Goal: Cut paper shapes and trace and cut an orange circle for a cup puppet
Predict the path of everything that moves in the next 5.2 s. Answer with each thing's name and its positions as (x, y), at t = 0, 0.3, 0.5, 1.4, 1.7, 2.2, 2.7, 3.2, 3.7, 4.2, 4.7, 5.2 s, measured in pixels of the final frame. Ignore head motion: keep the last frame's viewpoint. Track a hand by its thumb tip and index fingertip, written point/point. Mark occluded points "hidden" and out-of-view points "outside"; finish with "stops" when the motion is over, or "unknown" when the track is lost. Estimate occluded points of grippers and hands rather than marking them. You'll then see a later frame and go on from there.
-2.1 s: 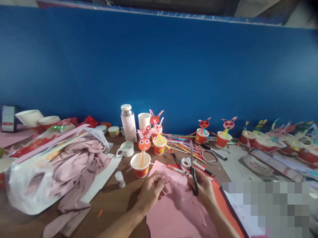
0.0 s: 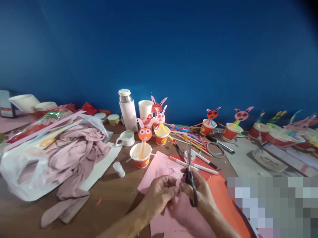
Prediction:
black-handled scissors: (190, 174) (187, 173) (188, 175) (186, 178) stops
pink paper sheet with traced outlines: (177, 215) (177, 215) (181, 218) (164, 209) (167, 201) (166, 200) (168, 202) (168, 205) stops
left hand: (182, 186)/(178, 188) (180, 181)/(175, 185) (182, 181)/(177, 184) (169, 169)/(167, 173) (177, 164)/(176, 167) (177, 165)/(176, 168) (178, 164)/(177, 169) (177, 162)/(176, 167) (175, 163)/(176, 167) stops

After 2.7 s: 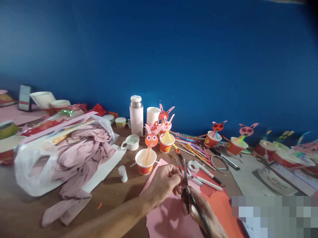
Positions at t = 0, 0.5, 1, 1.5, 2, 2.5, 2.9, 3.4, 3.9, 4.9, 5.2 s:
black-handled scissors: (189, 194) (188, 194) (188, 192) (188, 192) (188, 192) (189, 192) (190, 193) (189, 195) (189, 196) (194, 198) (204, 182)
pink paper sheet with traced outlines: (170, 215) (170, 219) (170, 219) (169, 218) (169, 219) (170, 219) (170, 221) (170, 222) (170, 221) (174, 215) (183, 212)
left hand: (184, 175)/(182, 180) (182, 173)/(181, 178) (180, 174)/(181, 178) (181, 174)/(182, 178) (182, 174)/(182, 178) (182, 176)/(182, 179) (181, 178)/(182, 181) (178, 180)/(180, 184) (178, 180)/(179, 183) (179, 182)/(180, 184) (182, 175)/(181, 177)
right hand: (187, 206)/(179, 191) (187, 206)/(179, 192) (186, 204)/(177, 193) (187, 203)/(179, 197) (187, 204)/(180, 201) (188, 205)/(181, 199) (188, 206)/(181, 199) (186, 208)/(181, 200) (187, 208)/(181, 202) (190, 207)/(187, 202) (200, 187)/(193, 186)

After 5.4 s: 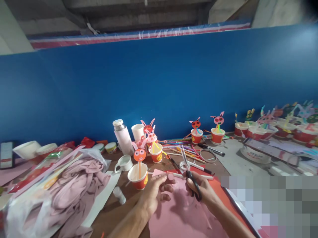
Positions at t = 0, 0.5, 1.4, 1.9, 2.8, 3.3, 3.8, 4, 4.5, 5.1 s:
black-handled scissors: (189, 173) (192, 178) (193, 176) (192, 174) (199, 169) (196, 169) (195, 170) (197, 166) (214, 164) (216, 163)
pink paper sheet with traced outlines: (179, 210) (180, 218) (179, 215) (178, 200) (174, 177) (170, 182) (167, 156) (174, 161) (188, 166) (193, 164)
left hand: (167, 175)/(170, 177) (168, 186)/(167, 192) (178, 184)/(175, 185) (179, 183)/(175, 184) (161, 161)/(155, 167) (159, 177)/(154, 182) (152, 164)/(150, 169) (159, 163)/(156, 166) (181, 184)/(181, 181) (184, 194)/(185, 197)
right hand: (186, 178)/(181, 178) (184, 180)/(185, 174) (186, 177)/(185, 173) (186, 177)/(187, 176) (192, 174)/(191, 168) (191, 172)/(187, 170) (190, 173)/(188, 175) (191, 172)/(189, 174) (204, 163)/(207, 169) (205, 163)/(212, 169)

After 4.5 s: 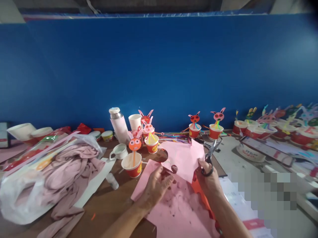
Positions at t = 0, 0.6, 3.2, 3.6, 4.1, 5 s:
black-handled scissors: (209, 159) (211, 157) hidden hidden (188, 167) (189, 168)
pink paper sheet with traced outlines: (183, 159) (188, 157) (165, 134) (170, 131) (178, 137) (179, 137)
left hand: (174, 175)/(174, 172) (176, 185)/(177, 187) (171, 138)/(167, 142) (178, 144)/(173, 146) (187, 151)/(181, 153) (186, 149)/(182, 153)

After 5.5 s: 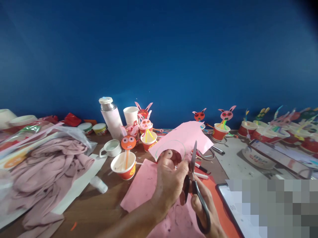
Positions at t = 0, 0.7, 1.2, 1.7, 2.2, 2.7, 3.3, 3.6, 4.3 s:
black-handled scissors: (193, 180) (193, 179) (193, 179) (192, 178) (191, 178) (190, 179) (188, 181) stops
pink paper sheet with traced outlines: (182, 139) (182, 140) (182, 139) (181, 139) (181, 140) (179, 139) (178, 141) (178, 142) (177, 144)
left hand: (191, 156)/(184, 161) (190, 158)/(183, 164) (187, 161)/(182, 164) (186, 161)/(181, 162) (187, 157)/(183, 161) (186, 157)/(179, 162) (183, 159)/(175, 162) unknown
right hand: (192, 196)/(179, 177) (191, 197)/(179, 181) (191, 196)/(180, 183) (189, 195)/(181, 184) (188, 195)/(179, 183) (186, 195)/(179, 182) (185, 197)/(176, 182) (186, 198)/(177, 182) (182, 199)/(177, 186)

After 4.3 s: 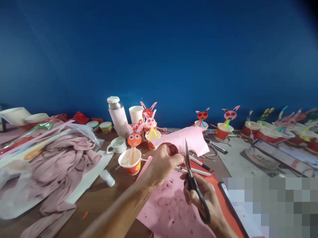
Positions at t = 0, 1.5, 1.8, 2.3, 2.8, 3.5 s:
pink paper sheet with traced outlines: (182, 140) (178, 146) (179, 150) (178, 151) (182, 140) (185, 154)
left hand: (187, 157)/(188, 162) (181, 161)/(182, 160) (181, 163)/(179, 160) (179, 163)/(173, 154) (198, 157)/(188, 151) (190, 156)/(188, 158)
right hand: (187, 191)/(182, 181) (187, 194)/(182, 185) (188, 196)/(181, 183) (187, 198)/(182, 185) (195, 187)/(187, 181) (192, 191)/(184, 184)

